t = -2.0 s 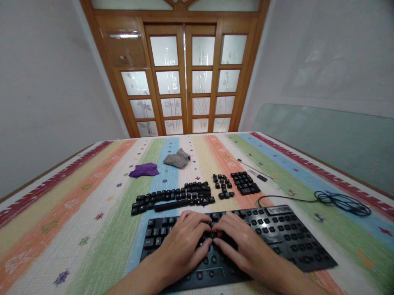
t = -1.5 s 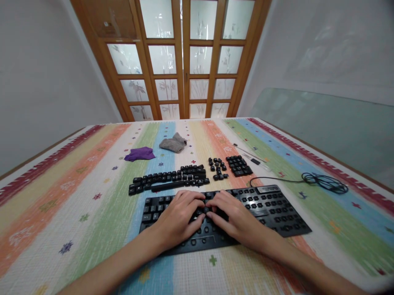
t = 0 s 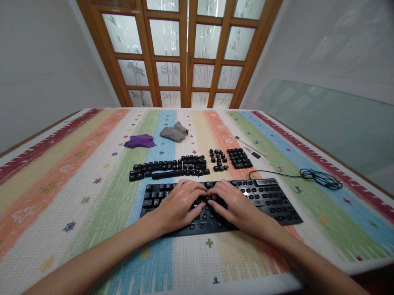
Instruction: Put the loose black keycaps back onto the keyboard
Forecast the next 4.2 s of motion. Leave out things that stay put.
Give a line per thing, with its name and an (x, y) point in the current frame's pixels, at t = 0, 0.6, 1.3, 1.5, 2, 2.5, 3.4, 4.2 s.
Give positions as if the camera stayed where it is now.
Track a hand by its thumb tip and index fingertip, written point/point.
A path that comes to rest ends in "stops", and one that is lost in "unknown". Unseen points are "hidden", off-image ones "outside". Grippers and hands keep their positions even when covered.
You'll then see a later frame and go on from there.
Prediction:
black keycap: (183, 158) (183, 158) (183, 158) (183, 158) (183, 158) (182, 158) (190, 155) (211, 198)
left hand: (204, 204)/(208, 198) (204, 205)/(209, 196) (203, 203)/(207, 198) (203, 203)/(204, 202) (204, 210)/(206, 202) (204, 211)/(210, 199) (203, 210)/(210, 191) (208, 204)/(210, 197)
right hand: (211, 201)/(209, 201) (211, 200)/(208, 199) (209, 201)/(206, 200) (208, 201)/(204, 201) (208, 202)/(210, 208) (186, 156)/(184, 159) (191, 157)/(188, 149) (216, 201)/(213, 199)

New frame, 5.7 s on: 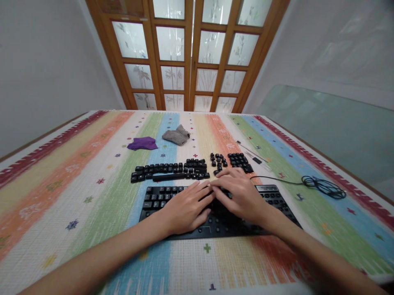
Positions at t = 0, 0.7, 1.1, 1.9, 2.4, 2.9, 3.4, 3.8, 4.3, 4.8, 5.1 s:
black keycap: (188, 161) (187, 161) (187, 159) (196, 159) (218, 190) (215, 199) (218, 202) (219, 201) (220, 197) (219, 201) hidden
left hand: (210, 212)/(216, 197) (216, 228)/(218, 195) (216, 227)/(218, 194) (215, 225)/(218, 194) (210, 213)/(217, 194) (214, 205)/(216, 198) (214, 207)/(218, 196) (215, 207)/(218, 204) (216, 206)/(217, 205) (216, 210)/(217, 207) (216, 210)/(218, 205)
right hand: (215, 187)/(210, 188) (189, 159)/(187, 161) (186, 158)/(184, 160) (198, 159)/(193, 159) (221, 190)/(215, 190) (218, 203)/(213, 204) (222, 205)/(216, 204) (223, 206)/(217, 205) (224, 206)/(220, 207) (224, 206)/(221, 209) (219, 183)/(217, 185)

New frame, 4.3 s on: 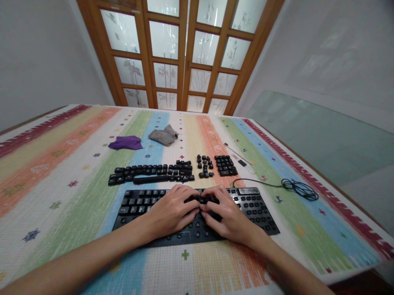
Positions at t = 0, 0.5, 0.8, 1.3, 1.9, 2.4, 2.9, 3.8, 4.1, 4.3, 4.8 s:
black keycap: (178, 162) (178, 162) (178, 162) (177, 161) (179, 158) (203, 193) (204, 203) stops
left hand: (197, 210)/(199, 209) (197, 214)/(199, 210) (197, 214)/(200, 208) (197, 215)/(198, 208) (196, 211)/(200, 202) (196, 211)/(201, 201) (196, 210)/(202, 200) (194, 211)/(203, 202) (192, 214)/(206, 208) (192, 216)/(204, 208) (194, 217)/(206, 207)
right hand: (205, 209)/(202, 210) (205, 209)/(202, 212) (202, 186)/(200, 188) (179, 159)/(178, 161) (180, 155)/(180, 158) (210, 196)/(204, 197) (209, 205)/(204, 203) (209, 207)/(203, 205) (210, 207)/(202, 203) (211, 207)/(203, 202) (211, 206)/(204, 205)

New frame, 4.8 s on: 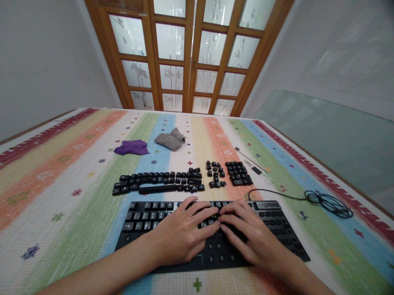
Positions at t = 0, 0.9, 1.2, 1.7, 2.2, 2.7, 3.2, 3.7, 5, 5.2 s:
black keycap: (191, 170) (191, 170) (191, 170) (190, 170) (189, 168) (198, 172) (223, 210) (224, 221) stops
right hand: (226, 226)/(218, 224) (225, 218)/(221, 220) (217, 192)/(214, 194) (192, 168)/(191, 171) (189, 168)/(187, 169) (198, 173)/(201, 166) (228, 214)/(227, 210) (231, 224)/(224, 226) (237, 227)/(228, 229) (236, 226)/(227, 229)

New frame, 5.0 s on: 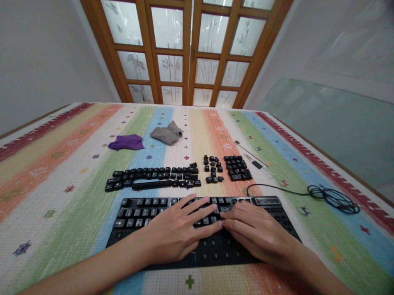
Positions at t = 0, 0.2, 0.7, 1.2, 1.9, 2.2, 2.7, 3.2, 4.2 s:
right hand: (232, 224)/(222, 227) (231, 224)/(222, 226) (230, 221)/(221, 220) (227, 223)/(222, 224) (228, 221)/(221, 224) (227, 223)/(222, 225) (226, 222)/(220, 223) (226, 222)/(220, 223) (226, 221)/(217, 218)

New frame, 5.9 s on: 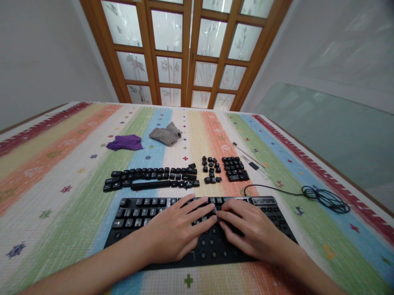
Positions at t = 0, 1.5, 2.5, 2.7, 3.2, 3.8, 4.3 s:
right hand: (225, 220)/(216, 217) (228, 223)/(220, 220) (228, 225)/(224, 229) (230, 223)/(227, 229) (228, 224)/(223, 228) (227, 225)/(225, 232) (219, 227)/(230, 241)

